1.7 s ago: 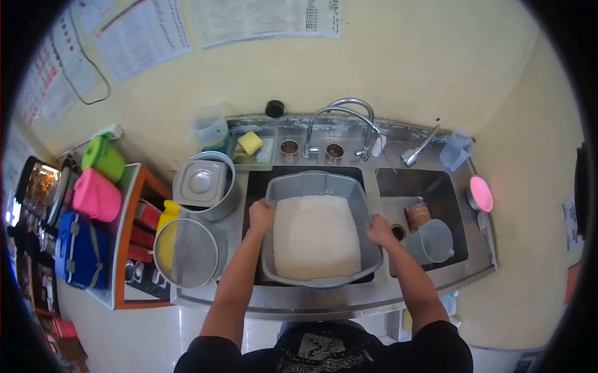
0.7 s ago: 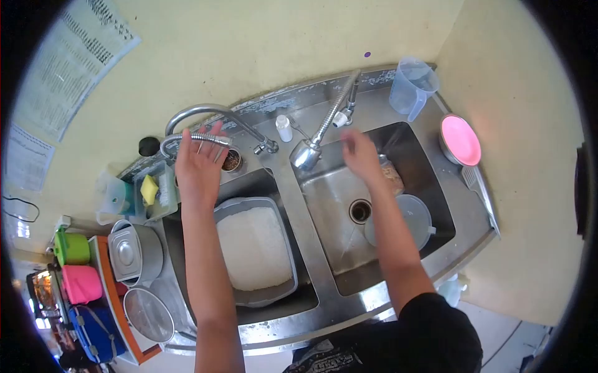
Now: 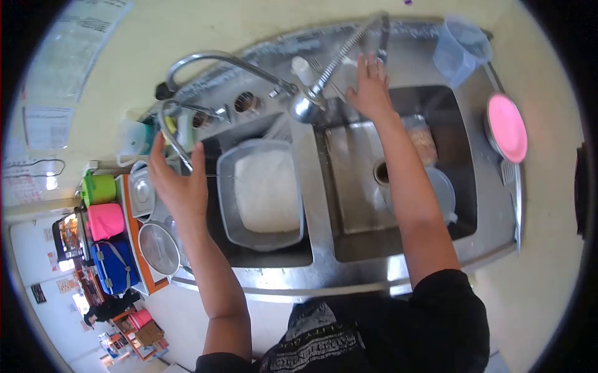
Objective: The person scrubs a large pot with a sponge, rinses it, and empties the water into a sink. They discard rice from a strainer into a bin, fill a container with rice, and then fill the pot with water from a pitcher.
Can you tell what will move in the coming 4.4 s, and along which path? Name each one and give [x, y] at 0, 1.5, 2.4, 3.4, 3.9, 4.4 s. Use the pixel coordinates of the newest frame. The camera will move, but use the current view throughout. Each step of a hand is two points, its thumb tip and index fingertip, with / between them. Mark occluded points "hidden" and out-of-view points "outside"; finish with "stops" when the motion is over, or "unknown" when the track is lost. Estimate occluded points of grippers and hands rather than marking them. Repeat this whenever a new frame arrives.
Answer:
large translucent pitcher: [432, 196] [414, 204] [228, 372] outside outside outside
left hand: [198, 151]/[165, 138] [362, 187]/[382, 177] outside outside outside outside
right hand: [357, 85]/[365, 61] [440, 238]/[438, 232] outside outside [128, 367]/[129, 365] [126, 364]/[127, 363]

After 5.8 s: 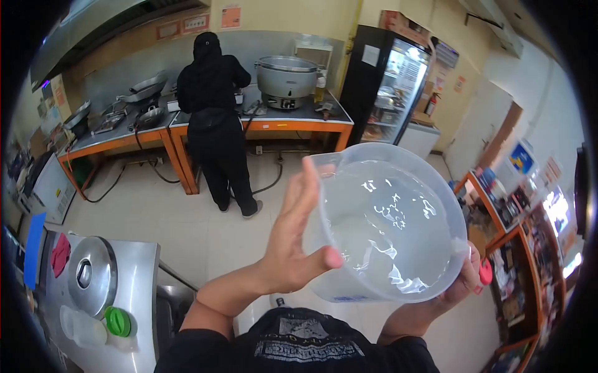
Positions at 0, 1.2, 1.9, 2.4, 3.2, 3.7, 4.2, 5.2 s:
large translucent pitcher: [390, 224] [331, 60] [329, 64] [332, 66] [330, 64] [330, 63] [320, 61] [301, 47]
left hand: [342, 255]/[308, 157] [320, 52]/[313, 48] [294, 64]/[290, 65] [285, 67]/[281, 67] stops
right hand: [464, 248]/[457, 251] [363, 60]/[360, 62] [344, 47]/[344, 49] [343, 46]/[344, 48] [334, 46]/[338, 45] [333, 45]/[335, 43] [324, 46]/[324, 43] [304, 58]/[305, 55]

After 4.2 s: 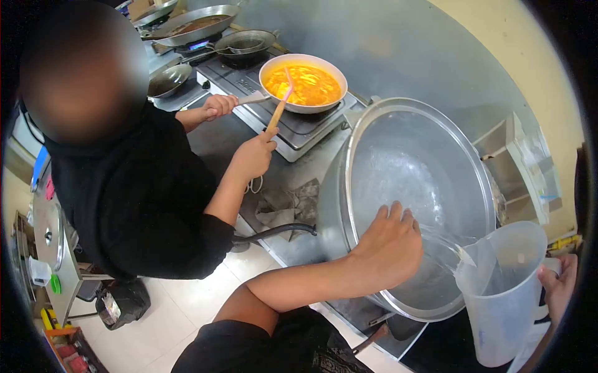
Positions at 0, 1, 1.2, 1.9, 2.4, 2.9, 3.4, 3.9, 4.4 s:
large translucent pitcher: [501, 289] [527, 218] [533, 215] [524, 228] [533, 259] hidden outside [159, 329] [160, 332]
pink spatula with wooden handle: [283, 101] [283, 101] [283, 101] [283, 101] [283, 101] [283, 101] [283, 101] [283, 101] [292, 82]
left hand: [414, 246]/[407, 225] [419, 246]/[405, 240] [420, 248]/[407, 239] [412, 249]/[403, 246] [336, 337]/[342, 336] outside outside [172, 349]/[167, 348] [159, 342]/[160, 341]
right hand: [547, 273]/[556, 262] [491, 265]/[500, 265] [496, 255]/[504, 257] [493, 255]/[504, 256] [495, 259]/[499, 259] unknown

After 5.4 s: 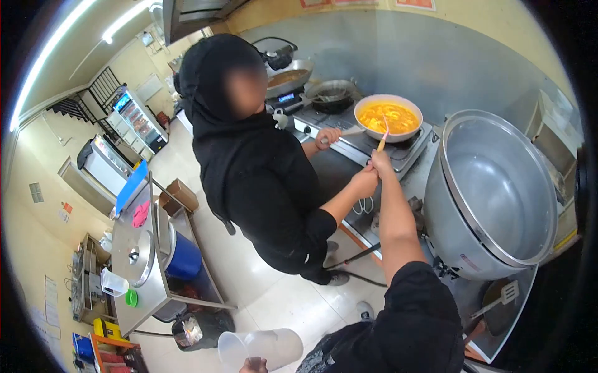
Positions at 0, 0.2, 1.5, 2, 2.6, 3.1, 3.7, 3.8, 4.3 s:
large translucent pitcher: [260, 350] [258, 353] [256, 349] [271, 355] [266, 356] [259, 357] [259, 352] [258, 353] [254, 347]
pink spatula with wooden handle: [385, 135] [392, 105] outside outside [383, 372] outside outside outside [379, 217]
right hand: [373, 147]/[373, 154] [377, 127]/[379, 136] outside outside [432, 371]/[445, 362] outside unknown

